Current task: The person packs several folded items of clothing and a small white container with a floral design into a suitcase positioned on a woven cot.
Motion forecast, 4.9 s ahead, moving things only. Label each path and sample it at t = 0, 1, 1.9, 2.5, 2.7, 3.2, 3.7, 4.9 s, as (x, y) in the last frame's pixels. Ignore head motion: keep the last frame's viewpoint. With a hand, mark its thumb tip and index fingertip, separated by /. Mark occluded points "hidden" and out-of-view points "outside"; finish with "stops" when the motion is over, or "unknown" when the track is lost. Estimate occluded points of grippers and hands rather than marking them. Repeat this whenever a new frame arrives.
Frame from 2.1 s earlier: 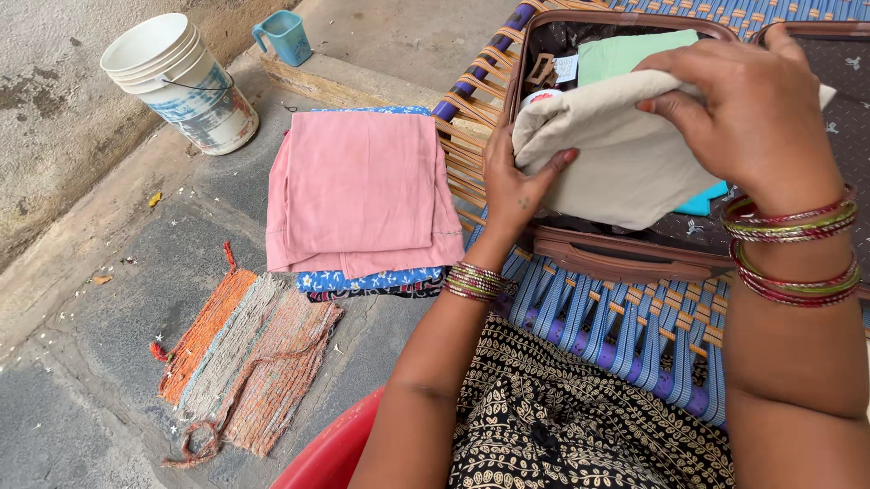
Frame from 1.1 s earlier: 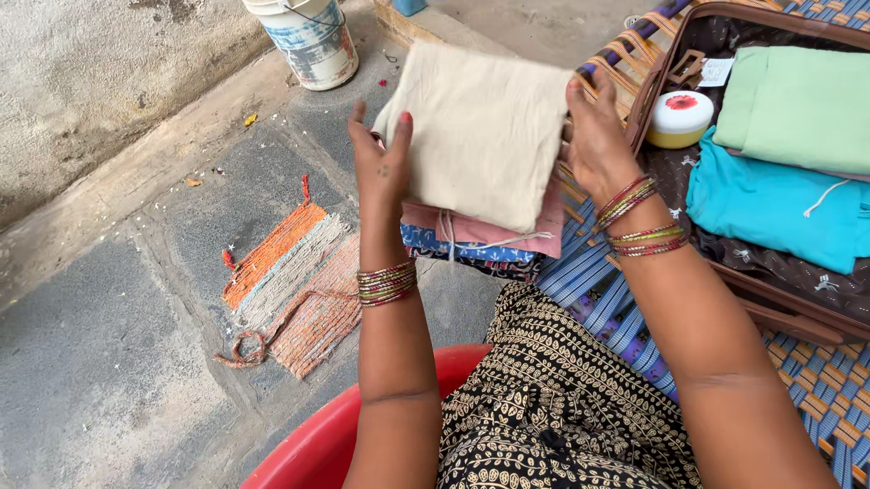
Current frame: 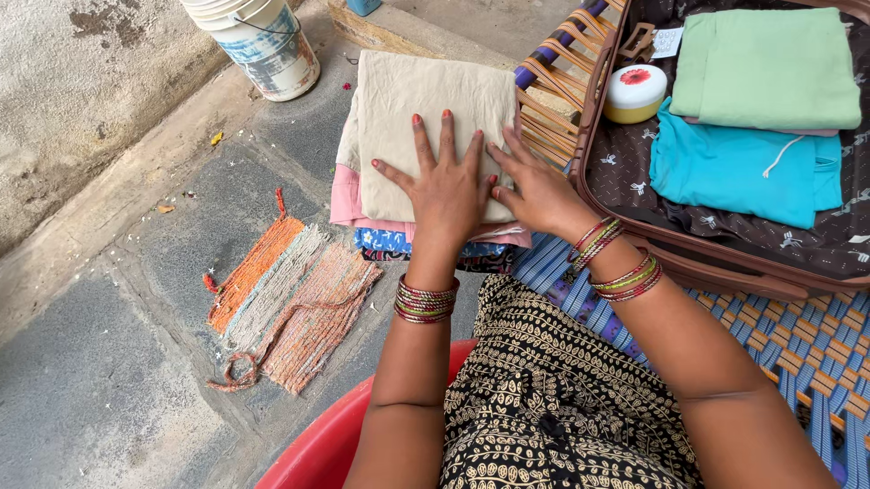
folded beige garment: (435, 129) (495, 211) stops
folded sage green garment: (764, 68) (764, 68) (720, 36) (585, 109) (417, 111) (430, 128) (400, 140) (421, 132)
left hand: (492, 177)/(477, 130) (626, 161)/(666, 106) (652, 121)/(622, 50) (506, 99)/(481, 90) (311, 90)/(303, 75) (371, 127)/(324, 90) (350, 120)/(320, 98) (451, 110)/(451, 71)
right hand: (496, 193)/(491, 145) (690, 124)/(697, 83) (789, 21)/outside (677, 58)/outside (535, 124)/outside (479, 122)/(496, 56) (418, 180)/(410, 96) (436, 176)/(433, 124)

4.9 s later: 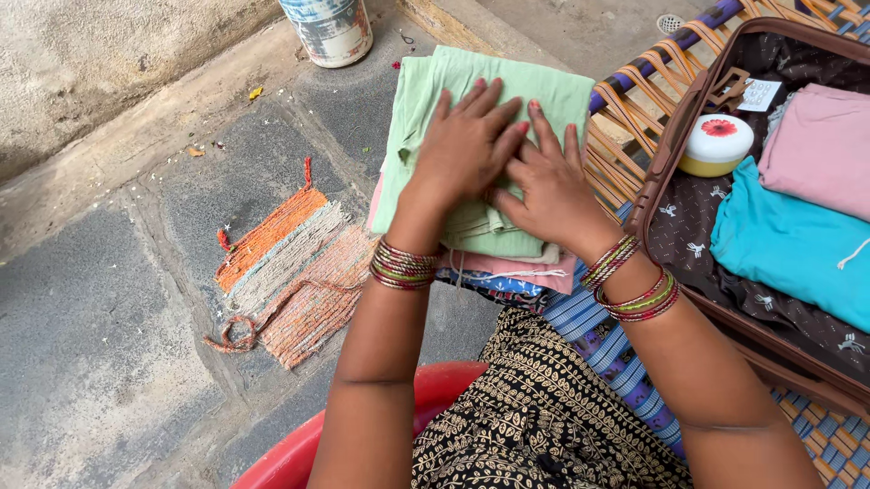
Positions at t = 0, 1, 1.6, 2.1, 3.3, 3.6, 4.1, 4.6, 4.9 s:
folded light pink garment: (820, 149) (820, 149) (820, 149) (820, 149) (820, 149) (820, 149) (846, 116) (858, 123) (857, 181)
left hand: (519, 130)/(527, 88) (449, 131)/(437, 91) (445, 142)/(417, 107) (439, 159)/(413, 123) (696, 241)/(719, 188) (698, 239)/(721, 185) (705, 240)/(717, 193) (698, 241)/(702, 201) (753, 226)/(740, 148)
right hand: (487, 194)/(495, 140) (584, 91)/(584, 86) (513, 170)/(525, 122) (536, 196)/(540, 152) (765, 187)/(775, 166) (777, 183)/(821, 146) (824, 167)/(836, 169) outside outside

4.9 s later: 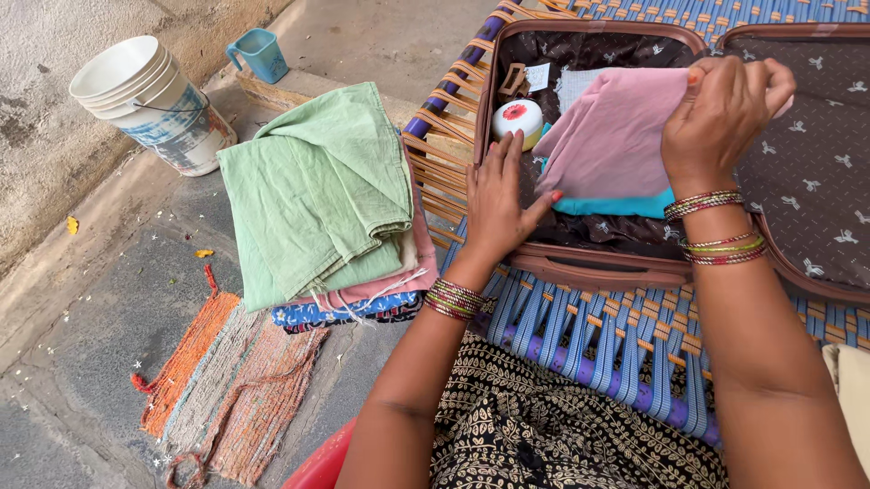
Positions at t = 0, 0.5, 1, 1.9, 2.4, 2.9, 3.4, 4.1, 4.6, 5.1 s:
folded sage green garment: (321, 196) (321, 196) (321, 196) (334, 190) (300, 218) (287, 271) stops
folded light pink garment: (618, 136) (604, 126) (340, 93) (445, 57) (357, 102) (284, 178) (270, 168) (299, 181) (293, 180) (286, 194)
left hand: (560, 195)/(524, 138) (518, 165)/(510, 154) (255, 114)/(247, 82) (357, 93)/(347, 67) (275, 149)/(295, 161) (259, 230)/(239, 210) (132, 202)/(190, 173) (227, 233)/(210, 200) (377, 228)/(357, 188) (525, 224)/(532, 176)
right hand: (709, 79)/(696, 92) (714, 75)/(787, 12) (438, 94)/(456, 24) (529, 29)/outside (452, 38)/(448, 2) (321, 157)/(319, 130) (315, 143)/(309, 113) (344, 175)/(342, 136) (390, 208)/(375, 181) (525, 181)/(516, 165)

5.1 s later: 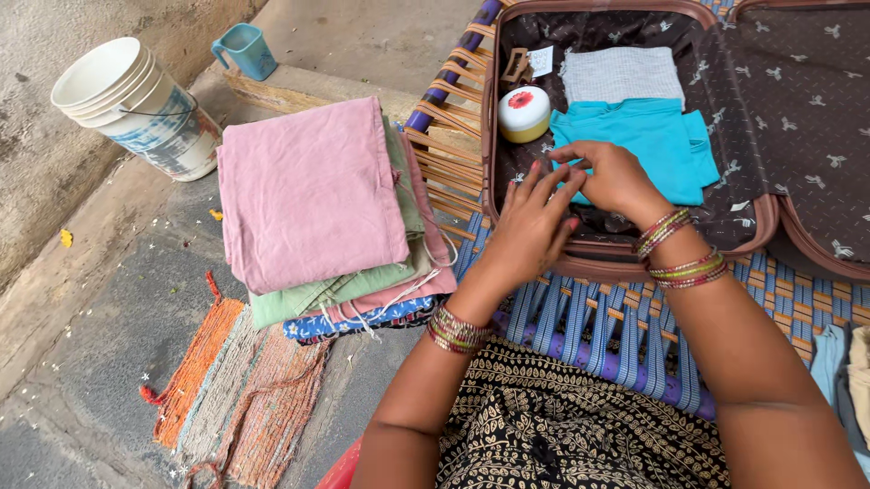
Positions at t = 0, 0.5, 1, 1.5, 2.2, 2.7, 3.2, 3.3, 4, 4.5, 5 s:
folded turquoise garment: (636, 147) (637, 141) (613, 118) (618, 140) (724, 230) (864, 386) (825, 412) (827, 410) (837, 362) stops
left hand: (572, 220)/(581, 169) (576, 200)/(581, 155) (576, 174)/(535, 119) (552, 158)/(549, 144) (685, 229)/(625, 145) (828, 382)/(784, 266) (755, 374)/(737, 305) (754, 370)/(746, 304) (773, 389)/(803, 344) (664, 268)/(660, 243) (685, 219)/(673, 212)
right hand: (562, 174)/(552, 156) (614, 211)/(602, 157) (630, 111)/(640, 105) (672, 74)/(651, 62) (826, 186)/(799, 168) outside outside outside (794, 378)/(814, 337) (660, 294)/(675, 238) (688, 231)/(688, 214)

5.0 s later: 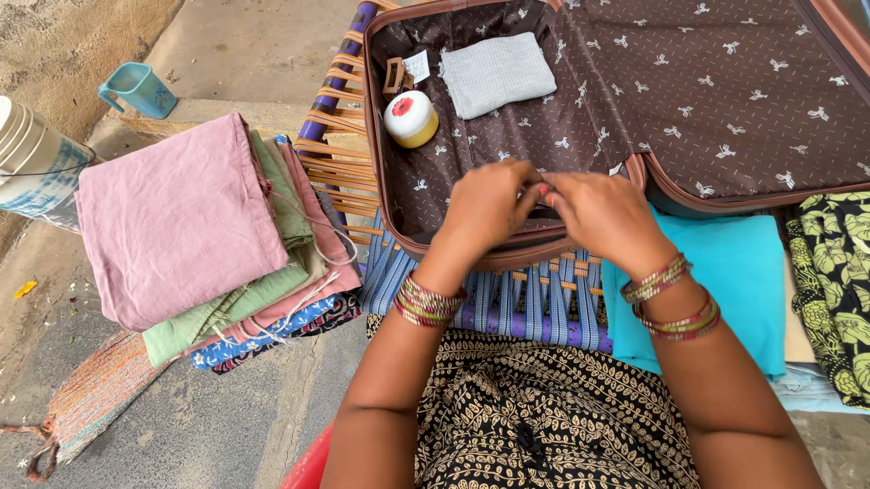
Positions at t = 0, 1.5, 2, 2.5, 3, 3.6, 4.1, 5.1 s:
folded light grey cloth: (496, 75) (495, 68) (497, 58) (616, 115) (734, 294) (725, 313) (711, 310) (745, 300)
left hand: (541, 189)/(533, 185) (486, 141)/(484, 107) (495, 94)/(455, 72) (575, 121)/(543, 94) (693, 296)/(693, 243) (673, 316)/(673, 262) (715, 360)/(719, 291) outside
right hand: (548, 199)/(548, 185) (500, 95)/(503, 88) (523, 22)/(530, 30) (695, 68)/(678, 66) (759, 279)/(765, 245) (781, 305)/(801, 270) (737, 308)/(743, 272) outside

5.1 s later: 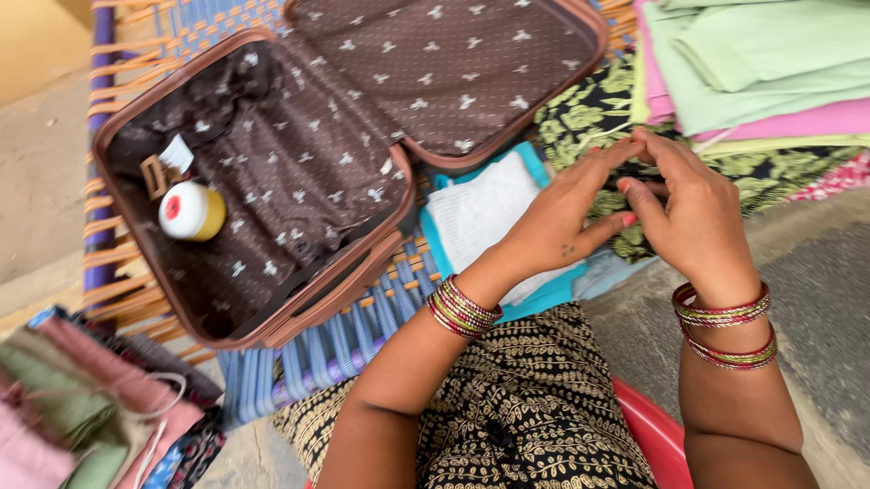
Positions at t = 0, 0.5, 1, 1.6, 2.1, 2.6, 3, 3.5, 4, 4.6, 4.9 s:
bundle of pale mint and magenta clothes: (761, 61) (761, 61) (777, 53) (757, 52) (761, 50) (743, 41) (724, 43) (721, 47) (702, 58) (586, 131) (556, 147)
left hand: (635, 223)/(638, 144) (700, 107)/(681, 42) (673, 55)/(623, 75) (642, 59)/(622, 78) (666, 73)/(616, 37) (692, 125)/(737, 23) (674, 118)/(707, 28) (670, 134)/(724, 50) (642, 138)/(722, 47) (548, 194)/(594, 153) (525, 223)/(564, 191)
right hand: (629, 182)/(638, 129) (868, 18)/outside (759, 112)/(792, 84) (719, 136)/(752, 102) (869, 50)/outside outside (841, 77)/outside (801, 98)/(814, 77) (819, 88)/(844, 60) (643, 135)/(635, 115) (581, 178)/(578, 155)

